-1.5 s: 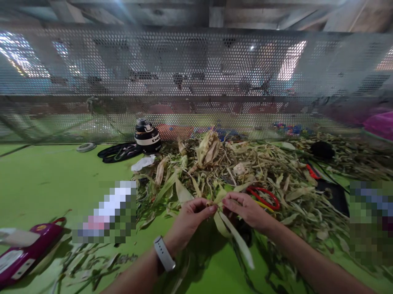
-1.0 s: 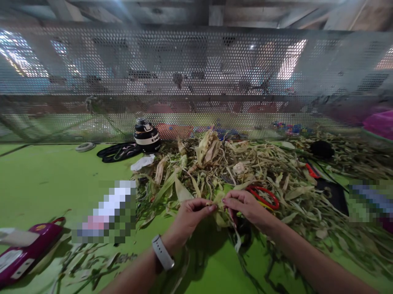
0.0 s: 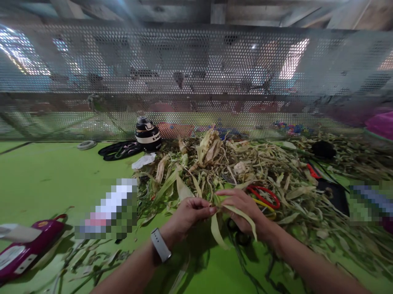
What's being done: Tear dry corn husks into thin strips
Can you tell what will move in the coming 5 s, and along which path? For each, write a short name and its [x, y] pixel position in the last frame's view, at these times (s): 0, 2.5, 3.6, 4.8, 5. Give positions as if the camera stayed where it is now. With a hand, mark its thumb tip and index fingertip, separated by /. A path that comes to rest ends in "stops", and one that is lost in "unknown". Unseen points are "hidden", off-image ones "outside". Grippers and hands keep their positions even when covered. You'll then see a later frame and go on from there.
pale green corn husk strip: [219, 209] [218, 204] [216, 199] [219, 204] [219, 202]
left hand: [217, 211]/[215, 212] [220, 211]/[215, 205] [211, 200]/[207, 195] [217, 205]/[211, 202] [214, 203]/[209, 196]
right hand: [226, 209]/[220, 208] [223, 201]/[222, 204] [228, 208]/[221, 192] [224, 206]/[230, 215] [224, 200]/[229, 208]

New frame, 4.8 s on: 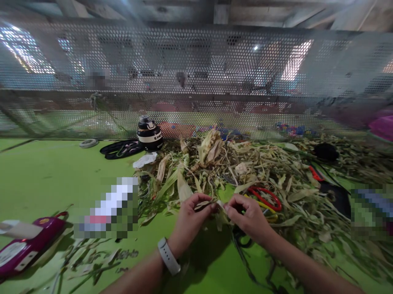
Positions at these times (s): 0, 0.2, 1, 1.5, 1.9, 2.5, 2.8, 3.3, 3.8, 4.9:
pale green corn husk strip: [220, 205] [220, 203] [218, 207] [217, 206] [219, 205] [218, 211] [218, 213] [221, 213] [220, 213] [234, 241]
left hand: [218, 206]/[212, 203] [216, 204]/[210, 196] [212, 199]/[212, 199] [215, 200]/[215, 199] [216, 202]/[217, 200] [220, 208]/[213, 207] [220, 209]/[215, 208] [223, 213]/[222, 212] [222, 211]/[221, 211] [235, 245]/[234, 246]
right hand: [225, 207]/[231, 216] [225, 201]/[230, 209] [224, 205]/[230, 211] [222, 207]/[223, 213] [222, 202]/[222, 206] [221, 205]/[221, 205] [219, 208]/[220, 208] [222, 209]/[223, 209] [220, 206]/[221, 207] [236, 185]/[236, 189]

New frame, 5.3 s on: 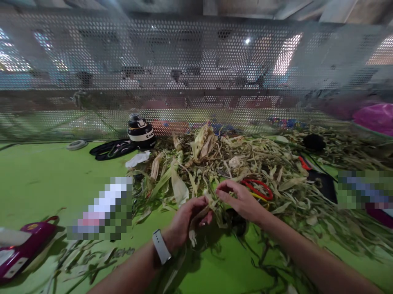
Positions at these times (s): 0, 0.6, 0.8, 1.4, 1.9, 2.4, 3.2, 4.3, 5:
pale green corn husk strip: [211, 206] [208, 200] [208, 200] [208, 198] [205, 196] [204, 195] [207, 211] [213, 207] [210, 202]
left hand: [208, 201]/[211, 209] [208, 195]/[213, 194] [206, 194]/[214, 196] [207, 195]/[208, 195] [203, 190]/[204, 191] [210, 196]/[208, 188] [225, 219]/[225, 225] [215, 202]/[223, 209] [212, 200]/[215, 198]
right hand: [217, 193]/[216, 195] [217, 196]/[217, 197] [218, 195]/[215, 196] [217, 197]/[217, 215] [221, 192]/[224, 199] [209, 215]/[214, 224] [212, 208]/[206, 202] [216, 192]/[216, 201] [218, 194]/[221, 199]

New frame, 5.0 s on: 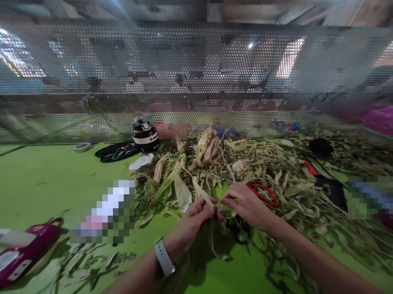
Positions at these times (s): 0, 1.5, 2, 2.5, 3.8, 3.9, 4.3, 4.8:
left hand: [216, 206]/[218, 203] [214, 206]/[215, 200] [213, 205]/[209, 195] [211, 205]/[213, 196] [215, 208]/[217, 218] [213, 204]/[213, 211] [212, 202]/[212, 206] [213, 204]/[212, 207]
right hand: [222, 200]/[224, 205] [210, 218]/[218, 229] [225, 193]/[227, 217] [222, 203]/[220, 212] [224, 203]/[222, 203] [226, 201]/[223, 197] [222, 206]/[222, 208] [220, 215]/[218, 218]

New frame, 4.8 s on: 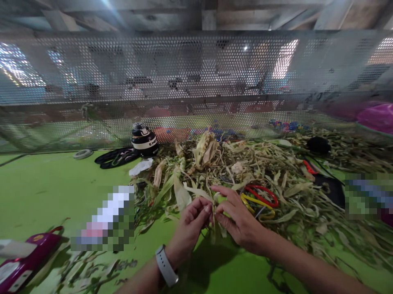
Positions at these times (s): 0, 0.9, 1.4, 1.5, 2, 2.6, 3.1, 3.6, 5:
pale green corn husk strip: [212, 206] [224, 227] [220, 218] [216, 207] [213, 210] [204, 201] stops
left hand: [212, 206]/[212, 210] [225, 231]/[226, 238] [219, 217]/[219, 219] [214, 211]/[214, 211] [214, 207]/[210, 217] [205, 198]/[206, 199] [206, 199]/[206, 197] [206, 198]/[206, 198] [209, 200]/[205, 203]
right hand: [219, 217]/[217, 220] [217, 209]/[219, 210] [223, 195]/[222, 195] [228, 191]/[224, 192] [218, 206]/[221, 211] [213, 215]/[216, 207] [212, 220]/[215, 223] [214, 215]/[216, 218] [219, 212]/[213, 211]

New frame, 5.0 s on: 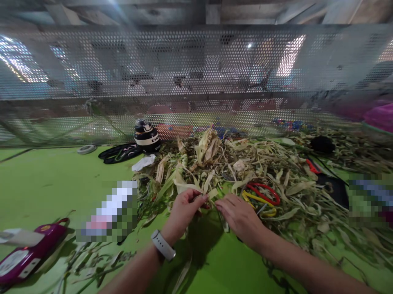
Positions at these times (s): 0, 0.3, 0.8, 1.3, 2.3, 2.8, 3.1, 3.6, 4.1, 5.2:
pale green corn husk strip: [208, 198] [214, 202] [215, 204] [216, 201] [219, 206] [218, 200] [204, 191] [193, 185] [211, 195] [214, 194]
left hand: [211, 196]/[207, 200] [219, 210]/[215, 215] [216, 210]/[213, 206] [215, 205]/[205, 181] [223, 217]/[214, 196] [215, 204]/[213, 208] [202, 191]/[199, 195] [189, 181]/[186, 184] [210, 197]/[206, 202] [212, 199]/[209, 198]
right hand: [220, 208]/[214, 207] [220, 205]/[217, 206] [221, 200]/[221, 203] [223, 197]/[222, 201] [225, 201]/[223, 201] [221, 201]/[220, 203] [218, 203]/[221, 182] [236, 187]/[233, 175] [219, 211]/[214, 211] [227, 193]/[228, 175]

